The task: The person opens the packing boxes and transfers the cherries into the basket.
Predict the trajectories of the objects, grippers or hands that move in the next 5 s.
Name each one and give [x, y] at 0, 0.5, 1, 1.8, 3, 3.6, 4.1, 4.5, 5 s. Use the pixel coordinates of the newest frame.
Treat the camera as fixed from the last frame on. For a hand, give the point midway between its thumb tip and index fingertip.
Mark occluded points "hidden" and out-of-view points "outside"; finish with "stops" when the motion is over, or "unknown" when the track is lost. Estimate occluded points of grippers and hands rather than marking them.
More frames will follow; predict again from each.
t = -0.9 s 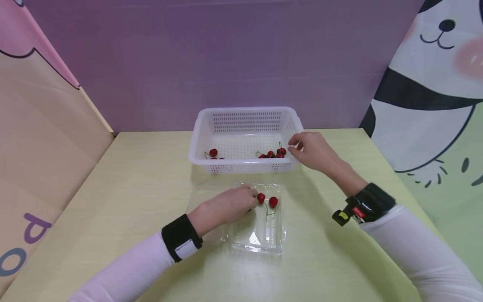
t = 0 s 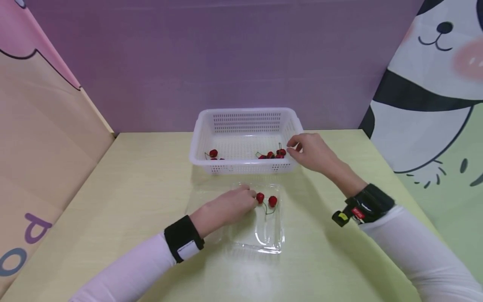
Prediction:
red cherry with stem: hidden hidden hidden [245, 193] [219, 162] [214, 153] stops
left hand: [254, 209] [251, 208] [255, 207] [248, 194] [223, 162] [217, 153] [217, 150] [217, 152] [219, 154]
right hand: [289, 149] [289, 150] [289, 150] [291, 151] [279, 176] [269, 197] [266, 202] stops

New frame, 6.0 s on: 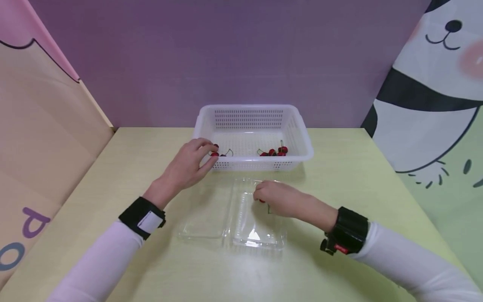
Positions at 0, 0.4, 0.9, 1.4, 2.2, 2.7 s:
pair of red cherries with joined stems: [265, 202] [266, 205] [268, 207] [265, 192] [286, 147] [285, 150]
right hand: [266, 203] [267, 204] [264, 204] [266, 188] [288, 144] [291, 144]

